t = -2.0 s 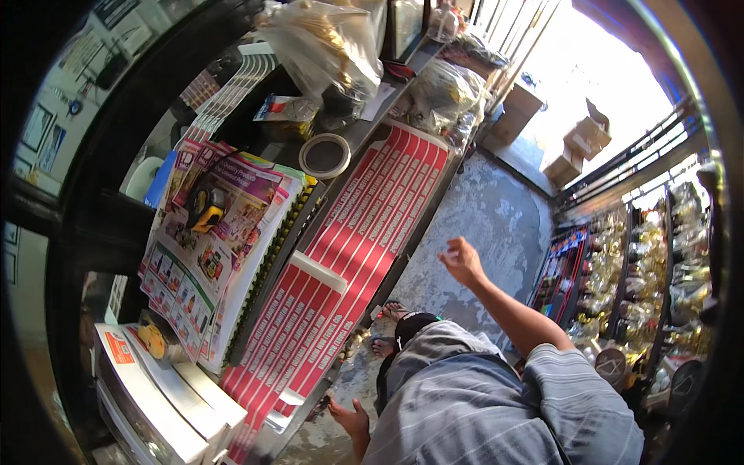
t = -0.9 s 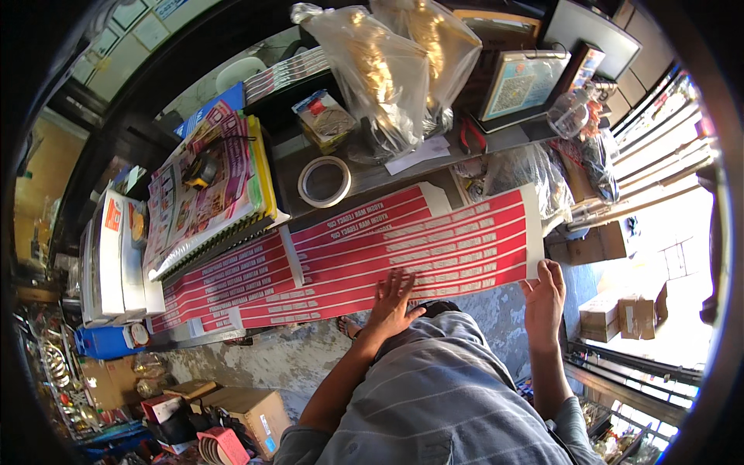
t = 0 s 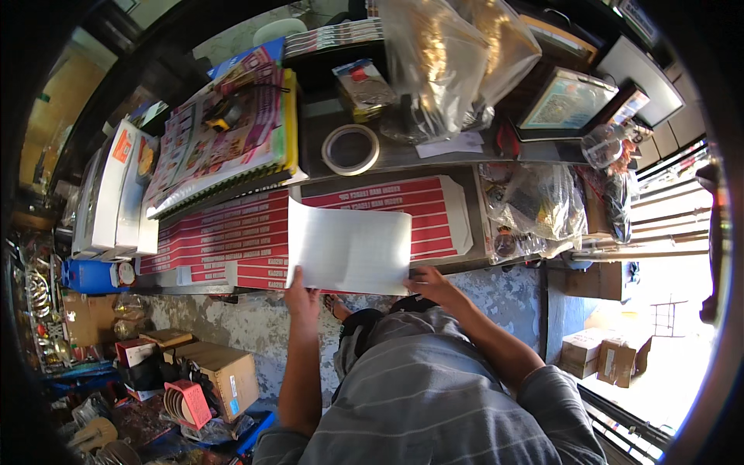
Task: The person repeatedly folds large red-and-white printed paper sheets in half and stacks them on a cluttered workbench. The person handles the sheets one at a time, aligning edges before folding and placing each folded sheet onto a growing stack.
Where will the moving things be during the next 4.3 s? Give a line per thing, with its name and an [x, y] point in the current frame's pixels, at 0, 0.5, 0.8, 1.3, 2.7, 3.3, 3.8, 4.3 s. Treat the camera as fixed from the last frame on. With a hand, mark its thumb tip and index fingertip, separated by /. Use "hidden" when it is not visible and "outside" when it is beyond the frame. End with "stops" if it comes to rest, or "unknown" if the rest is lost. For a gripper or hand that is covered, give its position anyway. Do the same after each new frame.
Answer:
red-and-white printed paper sheet: [366, 249] [365, 260] [384, 262] [393, 262] [374, 241] [383, 243] [487, 234] [529, 204]
left hand: [298, 266]/[298, 264] [304, 285]/[310, 284] [325, 285]/[323, 278] [335, 289]/[337, 289] [291, 279]/[293, 285] [300, 283]/[295, 278] [369, 269]/[369, 249] [445, 232]/[448, 220]
right hand: [404, 284]/[412, 271] [415, 279]/[418, 270] [463, 279]/[463, 275] [465, 276]/[464, 269] [442, 264]/[472, 237] [450, 254]/[459, 247] [581, 242]/[575, 234] [615, 220]/[609, 210]

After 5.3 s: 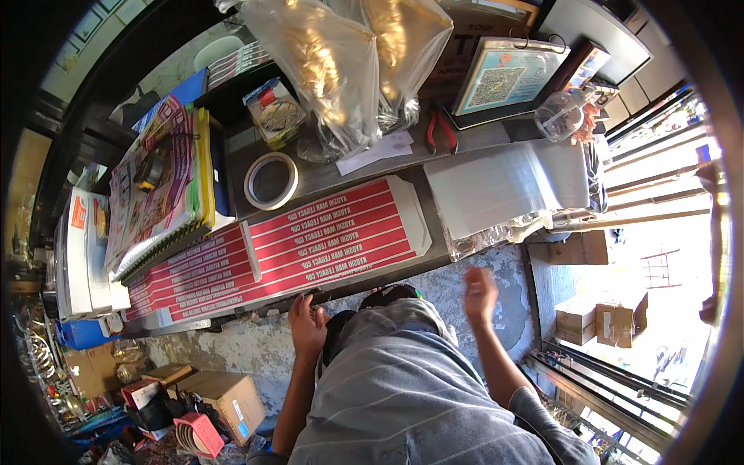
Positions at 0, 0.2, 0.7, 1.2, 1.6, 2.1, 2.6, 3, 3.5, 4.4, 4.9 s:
red-and-white printed paper sheet: [296, 253] [296, 253] [269, 268] [238, 281] [237, 291] [313, 299] [326, 316] [303, 347] [194, 377] [444, 174] [147, 372]
left hand: [321, 310]/[310, 295] [340, 298]/[327, 273] [344, 300]/[331, 275] [344, 297]/[318, 272] [337, 289]/[315, 266] [317, 298]/[290, 283] [249, 304]/[252, 307] [278, 303]/[251, 304] [398, 384]/[389, 374] unknown
right hand: [471, 278]/[471, 270] [418, 264]/[426, 248] [419, 235]/[428, 229] [396, 256]/[410, 262] [450, 254]/[450, 257] [586, 256]/[588, 241] [595, 260]/[594, 242] [525, 293]/[523, 267] [479, 350]/[476, 332] [452, 286]/[457, 272] [444, 269]/[440, 259]

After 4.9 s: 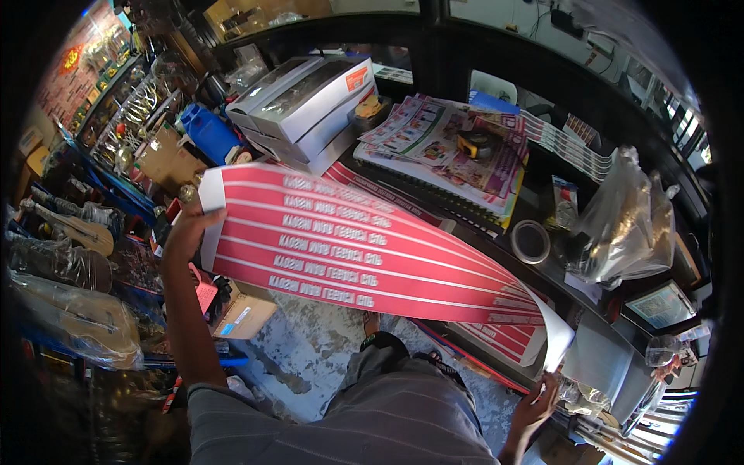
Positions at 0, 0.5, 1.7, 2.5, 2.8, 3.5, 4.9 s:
red-and-white printed paper sheet: [378, 258] [338, 245] hidden [367, 217] stops
red-and-white printed paper sheet: [494, 337] [494, 337] [494, 337] [494, 337] [457, 285] [459, 291] [466, 287]
left hand: [223, 213]/[226, 205] [239, 206]/[241, 205] [305, 205]/[303, 192] [377, 264]/[380, 240] [409, 301]/[422, 276] [455, 296]/[447, 294] [471, 294]/[459, 304]
right hand: [543, 384]/[545, 376] [502, 306]/[502, 303] [417, 256]/[425, 247] [520, 359]/[535, 361] [526, 349]/[535, 352] [455, 326]/[463, 317] [464, 330]/[471, 328]

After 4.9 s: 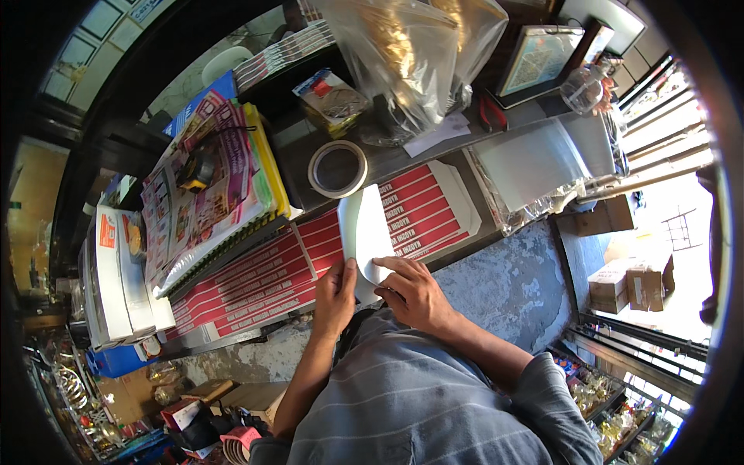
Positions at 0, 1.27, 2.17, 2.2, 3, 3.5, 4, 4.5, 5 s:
red-and-white printed paper sheet: [355, 244] [358, 253] [357, 267] [363, 267] [429, 268] [496, 291] [431, 250] [437, 240] [461, 258]
left hand: [352, 262]/[358, 274] [352, 253]/[365, 270] [299, 301]/[276, 293] [297, 302]/[274, 294] [311, 284]/[284, 275] [361, 327]/[352, 288] [282, 297]/[262, 284] [331, 288]/[322, 278] [363, 316]/[382, 297]
right hand: [382, 294]/[385, 287] [388, 292]/[408, 233] [481, 253]/[478, 250] [488, 255]/[485, 252] [654, 282]/[660, 263] [562, 263]/[566, 238] [496, 243]/[453, 212] [496, 273]/[483, 244] [523, 284]/[513, 249]

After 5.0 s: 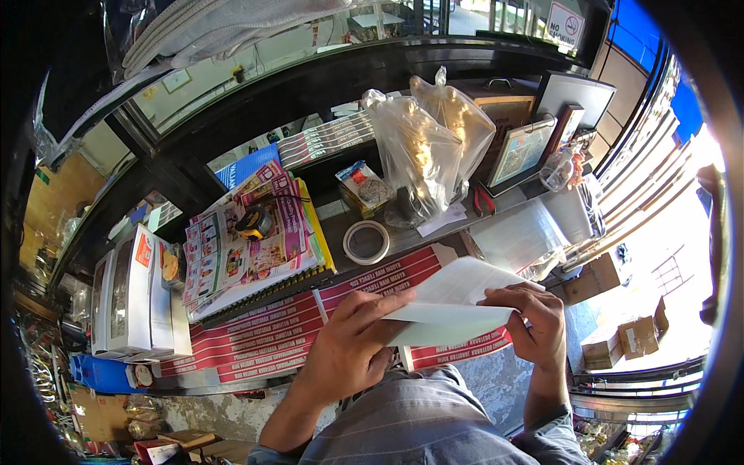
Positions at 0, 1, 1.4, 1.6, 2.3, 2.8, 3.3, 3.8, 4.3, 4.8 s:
red-and-white printed paper sheet: [459, 308] [339, 339] [329, 394] [319, 412] [247, 366] [225, 351] [213, 348] [212, 344] stops
left hand: [390, 342]/[408, 323] [173, 388]/[166, 370] [151, 462]/[150, 456] [178, 459]/[178, 454] [173, 391]/[168, 384] [168, 361]/[166, 358] [169, 361]/[163, 362] [175, 368]/[174, 370] [169, 366]/[162, 368] [169, 365]/[171, 367]
right hand: [504, 314]/[494, 288] [468, 337]/[468, 305] [482, 325]/[464, 310] [455, 322]/[445, 316] [319, 312]/[314, 304] [311, 301]/[308, 289] [267, 353]/[264, 337] [227, 389]/[222, 376] [153, 351]/[152, 331] [155, 347]/[159, 339]

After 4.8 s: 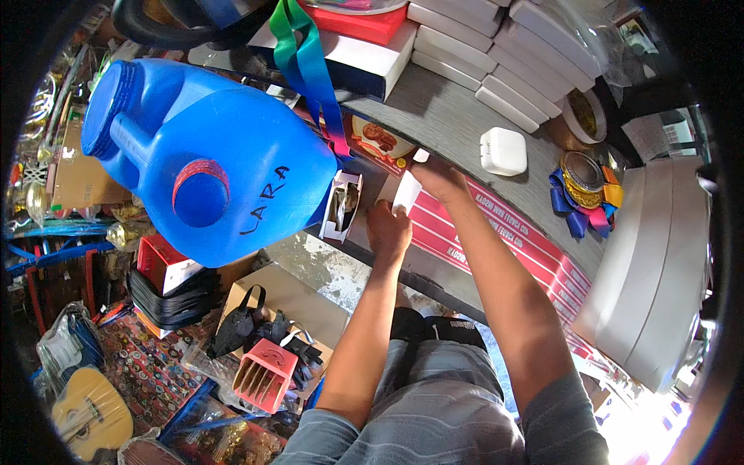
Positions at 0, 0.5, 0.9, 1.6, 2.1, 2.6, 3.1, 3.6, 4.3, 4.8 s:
red-and-white printed paper sheet: [541, 267] [541, 273] [539, 269] [541, 280] [534, 283] [536, 284] [533, 282] [578, 303] stops
small red-and-yellow food box: [381, 142] [365, 140] [363, 140] [357, 138] [359, 147] [359, 147] [359, 147] hidden hidden hidden
left hand: [401, 206]/[393, 208] [399, 207]/[391, 210] [393, 203]/[386, 207] [392, 200]/[385, 205] [390, 204]/[382, 207] [391, 210]/[383, 195] [393, 208]/[387, 190] [384, 265]/[378, 246] [447, 365]/[440, 363] [474, 347]/[466, 342]
right hand: [403, 160]/[410, 148] [388, 152]/[398, 140] [385, 155]/[398, 140] [385, 149]/[401, 131] [394, 170]/[405, 155] [389, 187]/[402, 173] [402, 195]/[418, 177] [514, 455]/[508, 436] [610, 424]/[614, 420] [594, 380]/[598, 376]

